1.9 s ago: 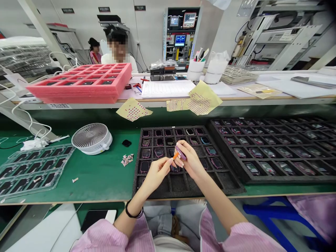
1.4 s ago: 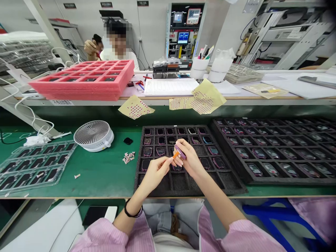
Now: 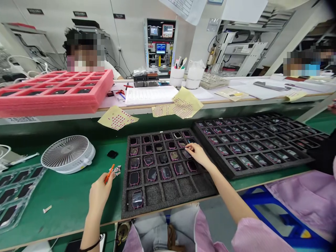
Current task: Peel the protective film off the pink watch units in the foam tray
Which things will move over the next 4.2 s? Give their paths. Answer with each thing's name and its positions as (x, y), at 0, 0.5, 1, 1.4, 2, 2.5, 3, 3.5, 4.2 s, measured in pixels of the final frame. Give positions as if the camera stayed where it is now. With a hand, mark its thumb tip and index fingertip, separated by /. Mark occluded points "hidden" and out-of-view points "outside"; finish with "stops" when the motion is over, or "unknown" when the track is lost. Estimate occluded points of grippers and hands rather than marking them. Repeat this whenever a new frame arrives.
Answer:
orange stick tool: (110, 173) (128, 164) (168, 164) (165, 166) (150, 169) (111, 174) (142, 152) (136, 159) (136, 159)
pink watch unit: (197, 150) (197, 148) (172, 160) (170, 163) (157, 169) (194, 146) (197, 150) (199, 154) (199, 154)
stack of pink watch units: hidden hidden hidden hidden hidden hidden hidden (135, 180) (153, 175)
left hand: (114, 173)/(113, 179) (130, 168)/(132, 170) (166, 166)/(169, 177) (164, 169)/(167, 180) (156, 168)/(154, 175) (113, 175)/(109, 184) (142, 153)/(143, 154) (136, 187)/(141, 176) (150, 180)/(158, 173)
right hand: (187, 147)/(187, 149) (194, 147)/(196, 146) (168, 153)/(169, 155) (166, 155)/(168, 157) (153, 161)/(154, 162) (190, 144)/(192, 143) (194, 149)/(193, 151) (204, 171)/(201, 162) (211, 191)/(203, 181)

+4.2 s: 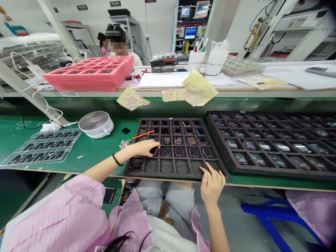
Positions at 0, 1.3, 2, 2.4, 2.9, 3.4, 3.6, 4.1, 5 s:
stack of pink watch units: (154, 150) (181, 152) (171, 155) (163, 157) (156, 151) (156, 149) (159, 150) (156, 160) (155, 152)
left hand: (151, 153)/(159, 150) (179, 154)/(184, 152) (176, 157)/(182, 150) (155, 156)/(156, 149) (127, 142)/(126, 145) (144, 143)/(145, 146) (151, 145)/(151, 150) (149, 161)/(145, 158) (125, 151)/(126, 151)
right hand: (205, 174)/(200, 166) (205, 175)/(200, 169) (173, 158)/(175, 146) (163, 151)/(160, 148) (159, 144)/(154, 143) (159, 143)/(158, 135) (160, 147)/(163, 137) (158, 156)/(152, 146) (158, 146)/(154, 139)

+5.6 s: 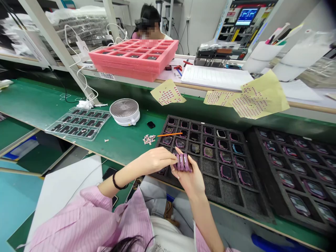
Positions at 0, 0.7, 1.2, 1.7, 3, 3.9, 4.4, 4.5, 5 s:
stack of pink watch units: (184, 162) (177, 174) (164, 179) (176, 172) (176, 172) (167, 173) (177, 168) (178, 167) (176, 172)
left hand: (172, 162)/(177, 164) (170, 176)/(167, 175) (161, 160)/(158, 156) (151, 136)/(152, 137) (174, 170)/(174, 171) (163, 149)/(159, 146) (155, 136)/(153, 136) (157, 133)/(155, 133) (178, 167)/(174, 170)
right hand: (186, 155)/(178, 146) (175, 167)/(167, 158) (165, 172)/(161, 160) (177, 164)/(172, 155) (176, 160)/(166, 168) (169, 164)/(160, 157) (179, 160)/(170, 154) (181, 159)/(170, 153) (176, 160)/(168, 167)

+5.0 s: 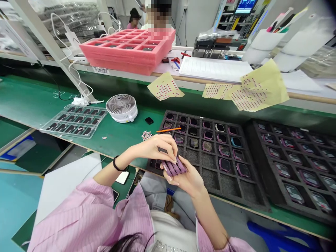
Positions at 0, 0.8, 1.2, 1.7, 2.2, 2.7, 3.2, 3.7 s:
stack of pink watch units: (175, 167) (170, 173) (178, 164) (197, 149) (197, 135) (195, 137) (196, 139) (206, 134)
left hand: (177, 162)/(173, 165) (172, 174)/(176, 164) (176, 174)/(186, 151) (192, 152)/(202, 144) (199, 142)/(205, 131) (199, 146)/(204, 133) (199, 146)/(203, 135) (197, 132)/(192, 123)
right hand: (175, 155)/(167, 162) (171, 163)/(162, 170) (177, 158)/(173, 148) (192, 150)/(205, 133) (196, 136)/(193, 132) (193, 137)/(193, 134) (197, 139)/(194, 135) (203, 131)/(202, 129)

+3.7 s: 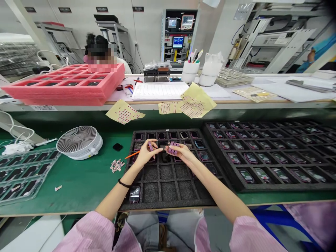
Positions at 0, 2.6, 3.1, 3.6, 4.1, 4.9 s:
stack of pink watch units: (173, 149) (175, 149) (167, 160) (164, 163) (169, 172) hidden
right hand: (169, 148)/(168, 145) (168, 150)/(169, 147) (162, 161)/(161, 155) (159, 166)/(157, 158) (165, 174)/(160, 166) (177, 164)/(175, 154)

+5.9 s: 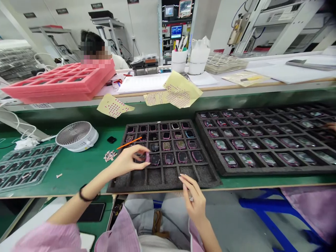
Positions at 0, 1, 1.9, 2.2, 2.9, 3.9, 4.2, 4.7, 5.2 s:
small stack of pink watch units: (146, 157) (202, 157) (163, 164) (147, 167) (135, 163) (152, 163) (150, 163) (146, 172) (140, 174)
left hand: (148, 165)/(149, 155) (198, 160)/(201, 155) (169, 177)/(175, 166) (120, 163)/(122, 161) (111, 157)/(113, 158) (142, 158)/(144, 156) (142, 158)/(146, 157) (132, 169)/(145, 157) (123, 167)/(129, 159)
right hand: (185, 188)/(179, 178) (224, 200)/(217, 189) (164, 170)/(167, 159) (145, 164)/(147, 159) (136, 160)/(136, 156) (151, 163)/(153, 152) (149, 166)/(153, 155) (144, 176)/(146, 164) (141, 171)/(142, 160)

